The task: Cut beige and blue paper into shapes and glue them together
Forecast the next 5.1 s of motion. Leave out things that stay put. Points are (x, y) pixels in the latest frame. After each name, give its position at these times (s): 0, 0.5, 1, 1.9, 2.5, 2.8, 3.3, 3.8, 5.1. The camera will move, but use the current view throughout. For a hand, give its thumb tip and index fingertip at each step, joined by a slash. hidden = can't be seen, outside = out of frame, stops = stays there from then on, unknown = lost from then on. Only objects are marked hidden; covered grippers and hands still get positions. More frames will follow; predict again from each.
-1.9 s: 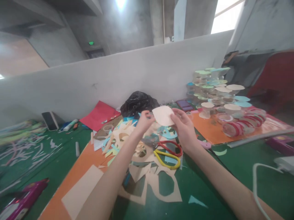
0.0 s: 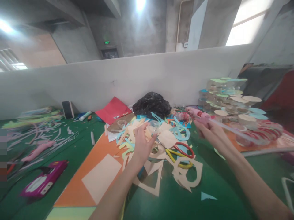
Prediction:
left hand: (156, 133)/(149, 124) (152, 131)/(145, 122) (151, 130)/(146, 123) (151, 130)/(145, 122) (156, 133)/(152, 125) (158, 134)/(152, 127) (157, 134)/(153, 127) (158, 133)/(153, 127) (158, 135)/(156, 126)

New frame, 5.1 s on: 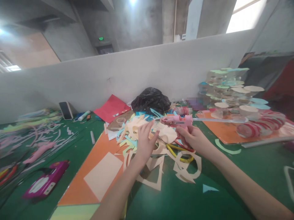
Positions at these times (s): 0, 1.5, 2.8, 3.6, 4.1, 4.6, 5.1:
small clear plastic cup: (154, 125) (152, 123) (150, 124) (148, 123) (148, 123) (151, 124) (151, 124)
pink hot glue gun: (180, 121) (181, 122) (180, 124) (189, 116) (193, 130) (202, 134) (202, 134)
left hand: (158, 131)/(155, 122) (154, 129)/(150, 121) (153, 128)/(149, 119) (149, 126)/(145, 119) (149, 127)/(146, 120) (152, 128)/(148, 120) (152, 128)/(149, 121)
right hand: (176, 127)/(180, 138) (175, 128)/(177, 138) (174, 131)/(189, 145) (185, 122)/(187, 130) (197, 132)/(199, 131) (178, 131)/(179, 128) (175, 133)/(172, 129)

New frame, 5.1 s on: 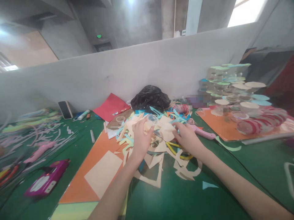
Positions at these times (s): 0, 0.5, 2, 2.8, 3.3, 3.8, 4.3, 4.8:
beige paper cutout: (168, 132) (172, 121) (166, 127) (168, 127) (168, 128) (167, 128) (166, 125) (172, 131)
small clear plastic cup: (150, 122) (153, 126) (161, 134) (163, 135) hidden hidden hidden hidden
left hand: (152, 127)/(148, 119) (156, 129)/(152, 121) (165, 134)/(163, 129) (167, 136)/(165, 129) (167, 137)/(168, 128) (167, 137)/(168, 127) (168, 137)/(168, 127) (170, 137)/(170, 127)
right hand: (175, 130)/(172, 126) (182, 117)/(181, 117) (172, 126)/(173, 126) (173, 125)/(178, 133) (170, 127)/(173, 133) (170, 127)/(172, 132) (172, 126)/(170, 124) (177, 123)/(164, 121)

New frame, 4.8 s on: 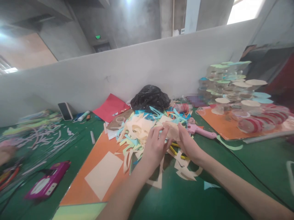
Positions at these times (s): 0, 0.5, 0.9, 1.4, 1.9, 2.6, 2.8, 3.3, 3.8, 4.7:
beige paper cutout: (172, 131) (173, 130) (174, 130) (171, 127) (168, 125) (163, 129) (159, 128) (152, 124) (141, 119) (139, 120)
red and yellow scissors: (175, 148) (175, 148) (175, 148) (175, 148) (175, 148) (175, 148) (175, 148) (172, 143) (168, 130) (170, 132)
ring-shaped beige paper scrap: (188, 166) (188, 166) (188, 166) (188, 166) (188, 166) (188, 166) (188, 166) (188, 166) (180, 156) (201, 177)
left hand: (170, 137)/(170, 127) (170, 137)/(169, 127) (169, 138)/(172, 128) (169, 137)/(171, 127) (166, 137)/(167, 128) (162, 126)/(163, 125) (158, 126)/(159, 123) (153, 124)/(151, 124) (141, 120)/(136, 121) (138, 120)/(132, 121)

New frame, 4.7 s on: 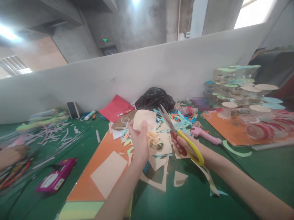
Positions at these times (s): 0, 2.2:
beige paper cutout: (145, 120) (155, 122)
left hand: (144, 121)/(138, 121) (160, 126)/(153, 125)

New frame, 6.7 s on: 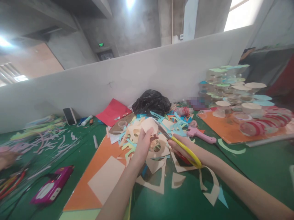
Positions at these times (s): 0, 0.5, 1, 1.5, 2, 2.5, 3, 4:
beige paper cutout: (150, 126) (151, 127) (150, 126) (152, 127) (151, 128) (149, 128) (150, 128) (164, 135)
red and yellow scissors: hidden (173, 139) (173, 139) (174, 139) (174, 139) (174, 138) (174, 138) (178, 131)
ring-shaped beige paper scrap: hidden (210, 187) (209, 184) (210, 185) (210, 185) (209, 183) (209, 183) (202, 178)
left hand: (152, 128)/(151, 128) (150, 128)/(149, 125) (149, 126)/(148, 121) (150, 125)/(148, 121) (151, 126)/(150, 126) (149, 126)/(151, 128) (149, 126)/(151, 130) (161, 131)/(164, 128)

